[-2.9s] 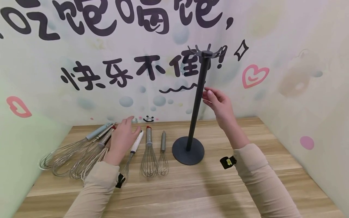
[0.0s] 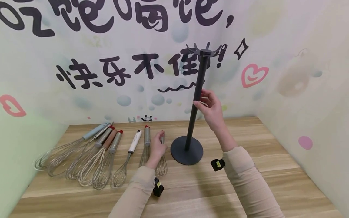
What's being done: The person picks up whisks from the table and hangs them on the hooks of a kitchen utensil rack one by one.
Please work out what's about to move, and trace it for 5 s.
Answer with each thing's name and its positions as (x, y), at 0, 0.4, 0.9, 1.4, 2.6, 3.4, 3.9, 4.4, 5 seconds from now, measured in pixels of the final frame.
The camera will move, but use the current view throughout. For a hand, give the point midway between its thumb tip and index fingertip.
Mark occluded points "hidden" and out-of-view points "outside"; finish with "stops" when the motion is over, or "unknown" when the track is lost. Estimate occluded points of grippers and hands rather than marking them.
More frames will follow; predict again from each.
small steel whisk: (162, 154) (162, 154) (163, 152) (166, 148) (164, 128) (165, 114) (166, 107) (166, 102) (166, 96)
left hand: (163, 138) (163, 139) (164, 139) (166, 136) (164, 116) (166, 101) (168, 94) (168, 88) (168, 83)

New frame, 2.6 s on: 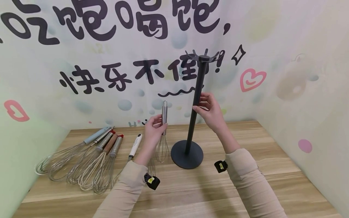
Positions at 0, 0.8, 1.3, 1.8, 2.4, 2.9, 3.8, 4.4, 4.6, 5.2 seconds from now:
small steel whisk: (164, 131) (164, 117) (166, 111) (166, 105) (166, 100) (167, 96) (174, 90) (175, 90) (177, 91) (179, 93)
left hand: (164, 119) (166, 105) (168, 98) (168, 93) (168, 88) (169, 83) (177, 76) (179, 75) (181, 76) (183, 80)

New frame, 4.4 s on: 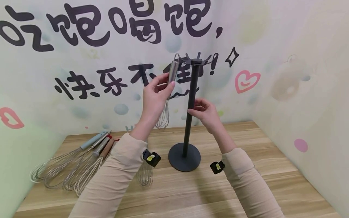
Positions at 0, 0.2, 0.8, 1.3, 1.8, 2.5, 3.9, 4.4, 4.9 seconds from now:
small steel whisk: (169, 93) (170, 94) (173, 96) (173, 97) (176, 98) stops
left hand: (172, 78) (174, 79) (177, 83) (177, 85) (179, 91) (179, 97) (162, 109) (152, 120) (146, 127)

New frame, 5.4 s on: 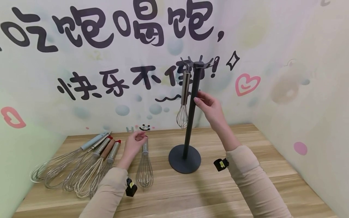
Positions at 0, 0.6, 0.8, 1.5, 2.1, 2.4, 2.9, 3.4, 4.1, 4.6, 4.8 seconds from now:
steel whisk with red cap: (145, 159) (145, 159) (145, 159) (145, 160) (145, 160) (145, 160) (145, 160) (145, 158) (143, 147) (140, 135) (141, 130)
black utensil rack with hooks: (191, 113) (191, 113) (192, 113) (189, 114) (186, 114) (186, 114) (185, 114) (184, 114) (182, 114) stops
left hand: (145, 134) (145, 140) (145, 142) (145, 144) (145, 145) (145, 145) (146, 145) (146, 144) (142, 133) (139, 121) (139, 116)
right hand: (195, 96) (192, 97) (192, 97) (190, 98) (186, 98) (186, 98) (185, 99) (184, 98) (182, 99) stops

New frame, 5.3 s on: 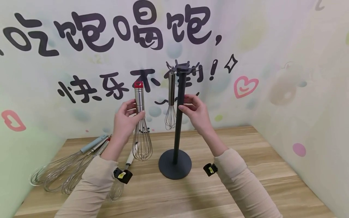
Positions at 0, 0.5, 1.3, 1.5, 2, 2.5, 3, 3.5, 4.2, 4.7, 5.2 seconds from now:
steel whisk with red cap: (141, 121) (139, 113) (139, 106) (140, 104) (141, 102) (142, 102) (143, 100) (142, 99) (143, 100) (148, 104) (154, 105)
left hand: (140, 106) (139, 98) (140, 91) (141, 90) (144, 87) (147, 86) (149, 85) (148, 84) (150, 88) (153, 91) (157, 95)
right hand: (180, 102) (180, 103) (178, 103) (176, 103) stops

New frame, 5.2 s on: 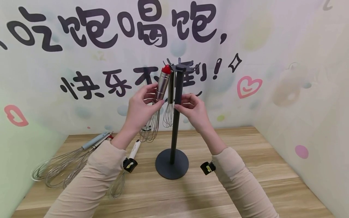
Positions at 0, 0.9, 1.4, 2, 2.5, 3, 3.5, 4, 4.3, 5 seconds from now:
steel whisk with red cap: (157, 104) (162, 104) (167, 104) stops
left hand: (160, 93) (163, 99) (164, 101) (155, 102) (144, 108) (137, 119) (134, 128) (135, 135) (135, 138) (134, 144)

